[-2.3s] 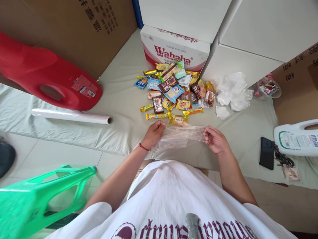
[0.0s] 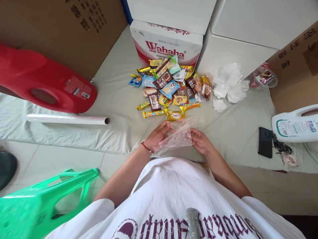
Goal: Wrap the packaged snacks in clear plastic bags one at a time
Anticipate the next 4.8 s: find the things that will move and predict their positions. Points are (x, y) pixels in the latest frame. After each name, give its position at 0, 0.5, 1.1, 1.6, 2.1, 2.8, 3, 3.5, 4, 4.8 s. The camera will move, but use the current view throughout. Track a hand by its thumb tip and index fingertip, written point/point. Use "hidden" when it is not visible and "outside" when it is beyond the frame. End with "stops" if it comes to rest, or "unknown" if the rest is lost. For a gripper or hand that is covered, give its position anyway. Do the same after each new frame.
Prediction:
clear plastic sheet: (179, 136) (178, 132) (179, 139) (202, 145) (185, 143) (181, 142) (181, 139) (179, 138) (180, 136) (178, 139)
yellow cake packet: (176, 116) (176, 116) (176, 116) (176, 116) (176, 116) (176, 116) (176, 116) (176, 116) (191, 98) (171, 130)
left hand: (173, 124)/(170, 128) (168, 122)/(166, 126) (158, 126)/(158, 124) (164, 153)/(169, 149) (172, 141)/(163, 138) (154, 132)/(159, 130) (168, 134)/(169, 130) (165, 132)/(167, 124) (165, 127)/(167, 119) (156, 124)/(159, 116)
right hand: (187, 134)/(187, 132) (181, 135)/(183, 134) (196, 144)/(196, 134) (213, 127)/(215, 133) (177, 124)/(179, 128) (167, 122)/(170, 121) (179, 126)/(175, 116) (186, 110)/(184, 106) (185, 108)/(188, 101) (184, 91)/(181, 91)

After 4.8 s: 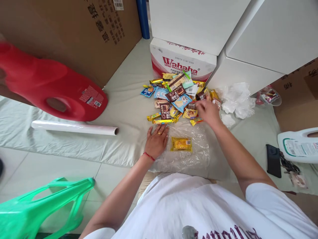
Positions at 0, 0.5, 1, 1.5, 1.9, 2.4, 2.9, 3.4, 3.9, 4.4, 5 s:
clear plastic sheet: (186, 153) (185, 153) (186, 154) (187, 153) (187, 150) (183, 151) (180, 154) (180, 153) (183, 152) (183, 151) (172, 142)
white snack packet: (192, 90) (191, 94) (195, 120) (184, 144) (184, 143) (180, 142) (180, 145) (177, 145) (185, 142) (185, 142) (176, 141)
left hand: (166, 136)/(170, 128) (167, 136)/(170, 128) (166, 135)/(170, 128) (173, 145)/(177, 140) (180, 151)/(185, 147) (179, 152)/(184, 149) (165, 145)/(171, 145) (164, 162)/(170, 162) (175, 150)/(183, 148) (175, 149)/(183, 148) (161, 142)/(167, 132)
right hand: (197, 106)/(194, 105) (189, 98)/(193, 90) (202, 127)/(201, 115) (189, 151)/(184, 141) (182, 128)/(183, 123) (191, 149)/(182, 149) (190, 151)/(179, 154) (188, 148)/(180, 151) (194, 168)/(189, 163) (196, 160)/(193, 160) (184, 134)/(183, 134)

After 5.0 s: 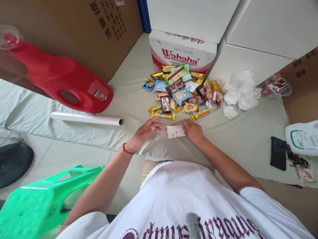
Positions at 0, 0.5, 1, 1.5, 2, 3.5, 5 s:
clear plastic sheet: (172, 132) (168, 128) (171, 128) (182, 131) (189, 134) (299, 66) (282, 75)
yellow cake packet: hidden hidden hidden hidden hidden (299, 66) (282, 75)
white snack packet: (176, 131) (175, 129) (174, 129) (181, 131) (186, 134) hidden hidden
left hand: (160, 130)/(166, 122) (140, 125)/(138, 135) (164, 119)/(161, 124) (175, 127)/(174, 132) (182, 131)/(178, 130) (156, 144)/(158, 143) (195, 127)/(193, 127)
right hand: (184, 125)/(183, 125) (184, 125)/(181, 122) (182, 127)/(176, 125) (188, 126)/(182, 122) (197, 138)/(196, 139) (292, 66)/(275, 75) (200, 126)/(198, 127)

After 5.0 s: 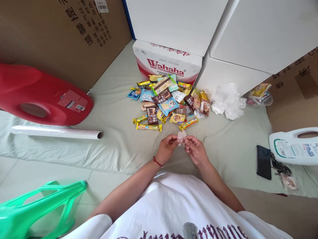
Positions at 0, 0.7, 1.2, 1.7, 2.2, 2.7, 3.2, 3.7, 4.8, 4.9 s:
clear plastic sheet: (180, 137) (168, 139) (163, 149) (173, 138) (177, 137) (182, 138) (178, 145) (184, 146) (190, 147) (189, 147)
folded clear plastic sheet: (183, 135) (204, 126) (219, 87) (208, 96) stops
left hand: (181, 140)/(180, 139) (163, 135)/(160, 137) (157, 144)/(156, 147) (170, 136)/(167, 132) (171, 140)/(168, 143) (172, 139)/(169, 144) (172, 144)/(169, 146) (161, 144)/(159, 146) (173, 157)/(166, 138) (183, 162)/(178, 148)
right hand: (186, 140)/(185, 140) (208, 129)/(207, 131) (223, 85)/(222, 85) (179, 145)/(178, 146) (188, 138)/(188, 139) (180, 154)/(180, 148) (180, 144)/(181, 145) (205, 147)/(207, 148) (181, 152)/(181, 153) (181, 152)/(182, 153)

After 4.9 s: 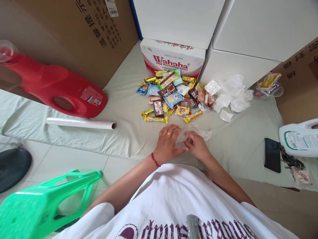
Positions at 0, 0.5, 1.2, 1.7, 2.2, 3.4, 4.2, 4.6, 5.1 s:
clear plastic sheet: (193, 135) (177, 141) (171, 145) (176, 142) (185, 143) (184, 146) (177, 147) (183, 147) (184, 147)
brown snack packet: (209, 100) (209, 100) (209, 100) (209, 100) (209, 100) (194, 128) (184, 136) (180, 138) (180, 138)
left hand: (187, 149)/(182, 136) (152, 126)/(153, 133) (164, 149)/(156, 134) (154, 130)/(153, 134) (173, 140)/(177, 138) (172, 132)/(173, 123) stops
right hand: (185, 141)/(186, 142) (195, 150)/(196, 153) (182, 143)/(180, 145) (196, 134)/(197, 137) (199, 135)/(199, 139) (201, 126)/(198, 120) (181, 144)/(179, 131) (191, 112)/(190, 113) (197, 100)/(196, 100)

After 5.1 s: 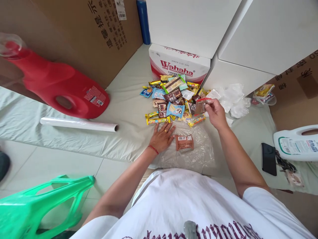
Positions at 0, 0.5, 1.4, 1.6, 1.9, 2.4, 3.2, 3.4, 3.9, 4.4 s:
clear plastic sheet: (188, 151) (185, 151) (186, 143) (184, 141) (177, 142) (171, 141) (182, 137) (183, 139) (184, 146) (176, 145)
red-edged dark snack packet: (202, 106) (184, 143) (188, 142) (189, 142) (183, 142) (182, 141) (186, 144) (186, 144) (186, 148) (178, 146)
left hand: (174, 136)/(176, 127) (166, 136)/(170, 130) (180, 148)/(189, 147) (179, 147)/(189, 147) (167, 145)/(177, 138) (153, 132)/(152, 133) (180, 139)/(181, 141) (181, 139)/(181, 141) (181, 140)/(178, 144) (173, 139)/(165, 128)
right hand: (203, 106)/(201, 106) (181, 138)/(178, 135) (203, 156)/(201, 158) (197, 135)/(195, 138) (188, 133)/(188, 134) (188, 137)/(186, 137) (188, 127)/(187, 127) (182, 124)/(183, 123) (187, 144)/(188, 146) (187, 152)/(186, 155)

